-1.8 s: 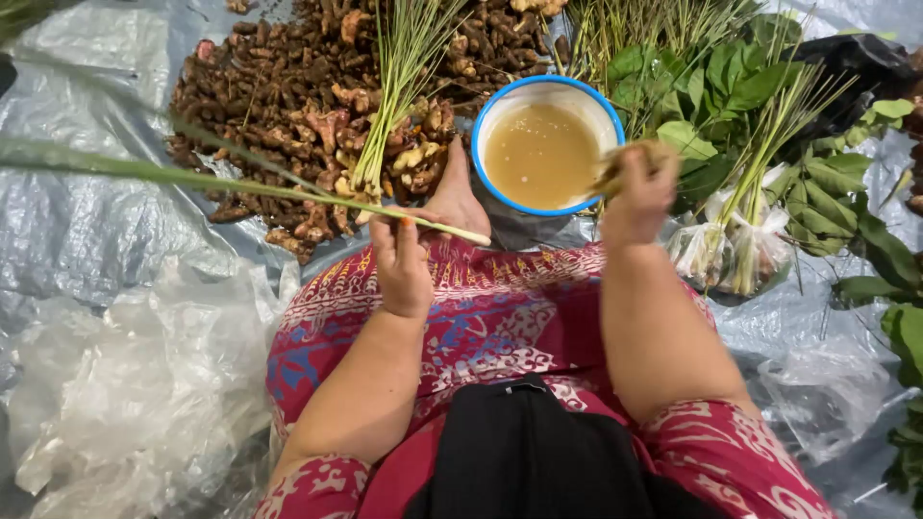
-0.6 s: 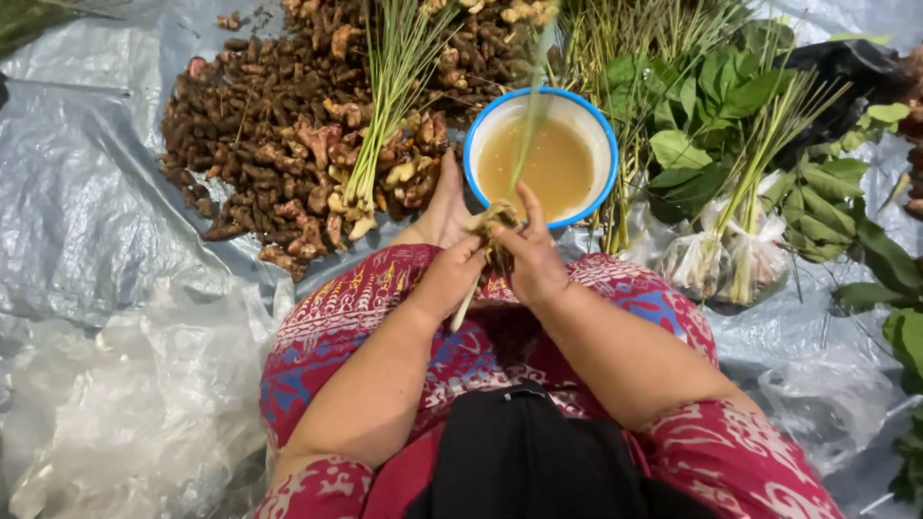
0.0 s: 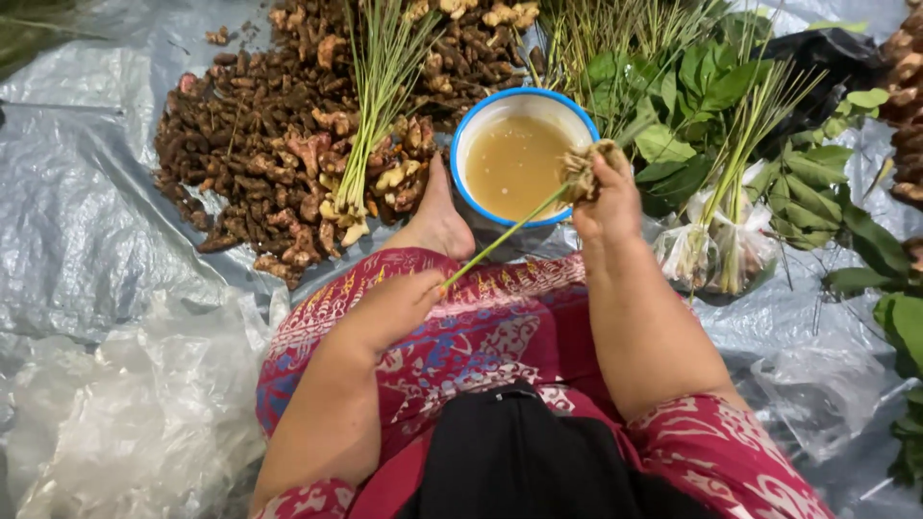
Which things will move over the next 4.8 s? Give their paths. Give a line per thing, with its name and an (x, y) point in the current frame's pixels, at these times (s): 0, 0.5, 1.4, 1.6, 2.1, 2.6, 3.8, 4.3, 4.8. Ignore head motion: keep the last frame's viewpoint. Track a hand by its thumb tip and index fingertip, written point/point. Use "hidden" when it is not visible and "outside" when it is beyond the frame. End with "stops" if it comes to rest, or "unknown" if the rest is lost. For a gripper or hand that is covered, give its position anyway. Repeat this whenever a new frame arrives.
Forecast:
brownish wiping cloth: (588, 169) (606, 172) (483, 231) (479, 235) (453, 260) (459, 273) (464, 231) (469, 241) (484, 228)
lemongrass stalk with pale base: (541, 209) (423, 159) (522, 140) (517, 139) (358, 132) (338, 149) (344, 143) (412, 127) (462, 129)
left hand: (436, 291)/(443, 296) (387, 266)/(402, 271) (469, 256)/(473, 272) (466, 256)/(459, 273) (424, 217)/(428, 223) (403, 203)/(411, 207) (420, 207)/(419, 214) (442, 210)/(412, 183) (702, 359)/(731, 306)
right hand: (597, 158)/(608, 144) (630, 166)/(618, 161) (477, 228)/(478, 212) (472, 235)/(474, 213) (446, 270)/(439, 250) (447, 276)/(431, 253) (460, 228)/(451, 223) (456, 260)/(448, 233) (475, 232)/(474, 218)

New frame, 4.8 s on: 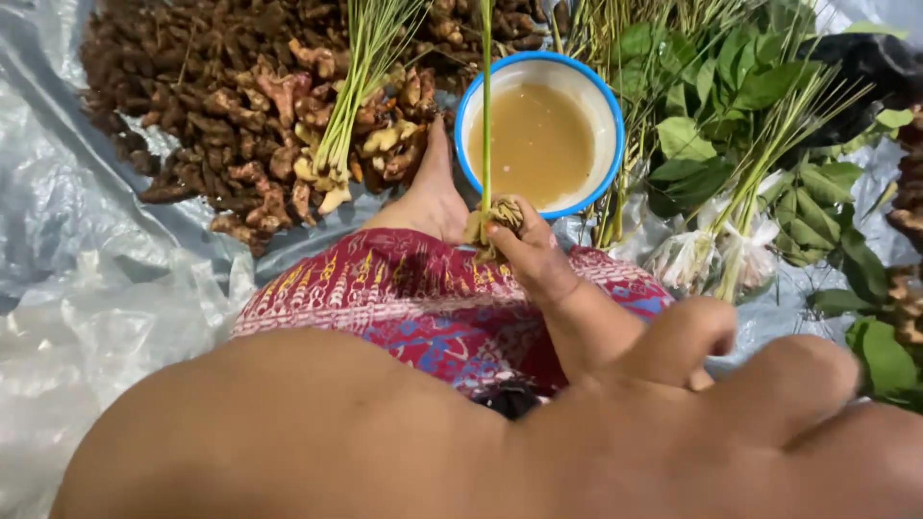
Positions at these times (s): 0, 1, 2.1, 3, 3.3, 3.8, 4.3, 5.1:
brownish wiping cloth: (498, 221) (528, 109) (690, 101) (612, 116) (670, 113) (623, 103) (564, 131) (459, 198)
lemongrass stalk with pale base: (487, 101) (508, 15) (579, 125) (578, 131) (560, 146) outside (631, 57) (378, 17)
left hand: outside/(913, 462) (468, 152)/(477, 144) (393, 184)/(416, 186) (448, 201)/(457, 214) (394, 195)/(407, 203) (426, 150)/(436, 143) (492, 200)/(497, 209) (445, 146)/(446, 149)
right hand: (488, 225)/(487, 208) (522, 124)/(528, 94) (712, 103)/(714, 85) (628, 101)/(632, 73) (701, 107)/(703, 87) (655, 93)/(655, 91) (564, 123)/(573, 109) (461, 217)/(442, 189)

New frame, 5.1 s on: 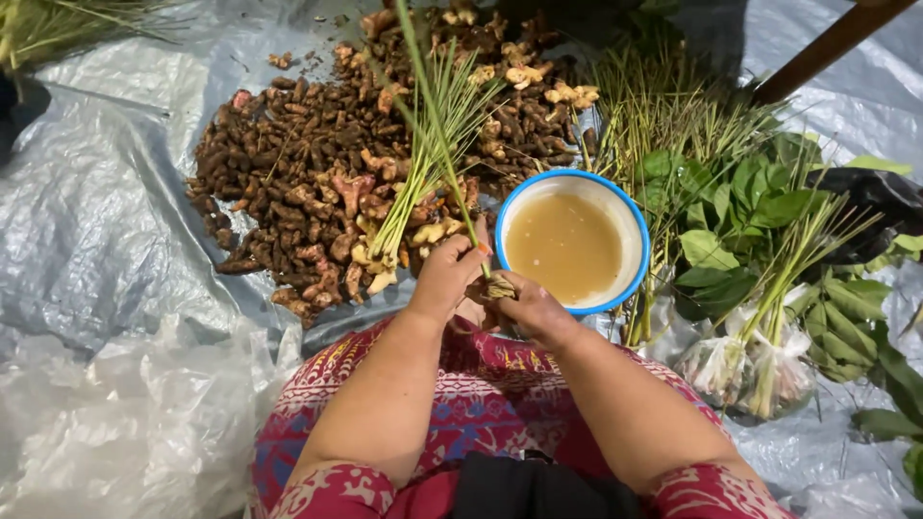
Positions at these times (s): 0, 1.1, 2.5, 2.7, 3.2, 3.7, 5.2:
lemongrass stalk with pale base: (440, 144) (427, 154) (429, 129) hidden hidden hidden hidden
left hand: (486, 246)/(487, 248) (480, 241)/(482, 251) (397, 212)/(400, 192) (402, 205)/(398, 184) (374, 209)/(383, 200) (379, 223)/(385, 222) (509, 283)/(517, 283)
right hand: (495, 307)/(480, 281) (498, 282)/(494, 278) (502, 291)/(491, 274) (503, 283)/(492, 267) (502, 283)/(493, 265) (501, 287)/(492, 266) (671, 252)/(684, 250)

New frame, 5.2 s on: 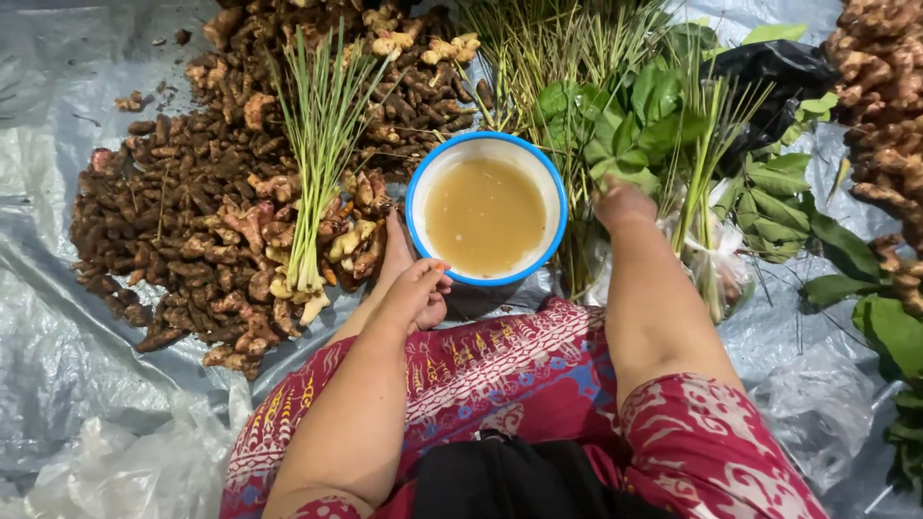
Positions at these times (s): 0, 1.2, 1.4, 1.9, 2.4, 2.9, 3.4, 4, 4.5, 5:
yellow-green lemongrass stalk: hidden hidden hidden (623, 122) (626, 106) (429, 172) (469, 171) (424, 175) (415, 173) (411, 176)
green lemongrass stalk: hidden hidden hidden hidden (661, 111) (447, 177) (591, 160) hidden hidden hidden
dark green leaf sprig: hidden hidden hidden hidden (564, 219) (485, 303) (496, 293) (574, 169) (636, 106) (636, 106)
left hand: (440, 270)/(449, 267) (448, 281)/(456, 276) (448, 283)/(456, 278) (448, 279)/(454, 275) (456, 287)/(468, 277) (456, 260)/(470, 268) (467, 262)/(476, 270) (442, 255)/(458, 263) (435, 250)/(446, 258) (434, 251)/(444, 258)
right hand: (590, 190)/(604, 182) (623, 187)/(633, 185) (608, 194)/(626, 198) (623, 176)/(632, 178) (604, 201)/(610, 206) (476, 308)/(483, 291) (581, 234)/(599, 234) (601, 223)/(592, 226) (606, 267)/(596, 265) (587, 330)/(575, 323)

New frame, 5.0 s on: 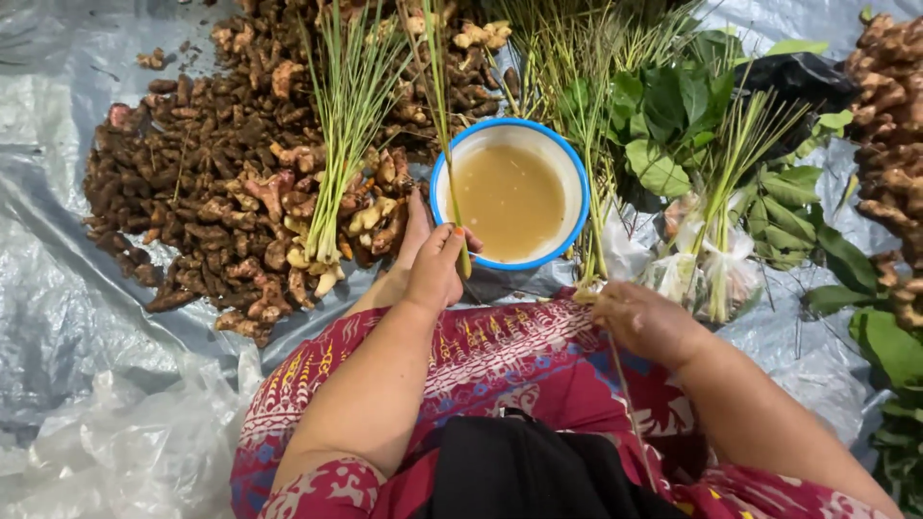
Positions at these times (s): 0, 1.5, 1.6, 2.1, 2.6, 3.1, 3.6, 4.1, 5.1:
brownish wiping cloth: (588, 296) (550, 191) (590, 173) (671, 166) (477, 219) (546, 189) (634, 161) (479, 209) (630, 164)
yellow-green lemongrass stalk: (446, 151) (557, 188) (566, 200) (422, 222) (498, 168) (530, 204) (517, 226) (503, 177) (510, 230)
left hand: (461, 227)/(470, 235) (499, 265)/(501, 273) (500, 270)/(500, 279) (396, 271)/(404, 278) (458, 267)/(461, 268) (455, 287)/(450, 289) (415, 290)/(420, 298) (446, 266)/(464, 269) (424, 298)/(434, 299)
right hand: (604, 316)/(592, 310) (561, 165)/(559, 166) (603, 159)/(599, 158) (698, 158)/(687, 157) (473, 215)/(474, 206) (551, 179)/(546, 180) (644, 152)/(641, 153) (503, 189)/(470, 195) (635, 145)/(644, 152)

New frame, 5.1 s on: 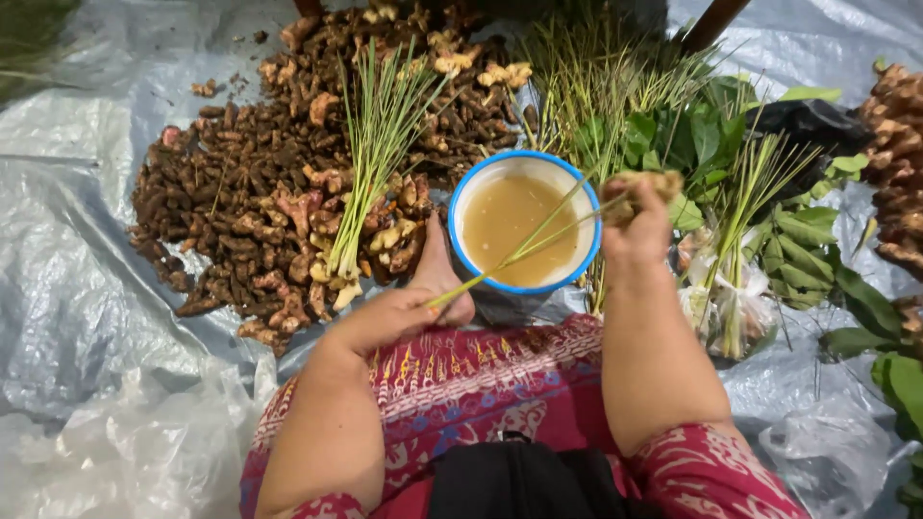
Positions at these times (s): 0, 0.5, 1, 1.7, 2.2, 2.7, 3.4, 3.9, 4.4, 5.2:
brownish wiping cloth: (639, 195) (505, 221) (545, 227) (683, 203) (501, 234) (599, 198) (490, 226) (484, 253) (494, 250) (489, 262)
yellow-green lemongrass stalk: (522, 252) (515, 198) (540, 217) (471, 247) (518, 209) (532, 247) (509, 198) (518, 196) (523, 211) (476, 177)
left hand: (437, 313)/(446, 315) (455, 283)/(472, 298) (479, 303)/(484, 307) (406, 293)/(415, 310) (474, 281)/(452, 225) (461, 299)/(458, 290) (469, 283)/(478, 279) (487, 280)/(493, 285) (491, 292)/(494, 289) (450, 266)/(451, 254)
right hand: (644, 176)/(652, 184) (530, 206)/(492, 209) (548, 210)/(546, 222) (702, 190)/(692, 192) (500, 222)/(504, 222) (613, 192)/(601, 193) (526, 213)/(485, 202) (473, 234)/(482, 225) (492, 216)/(482, 217) (478, 254)/(475, 243)

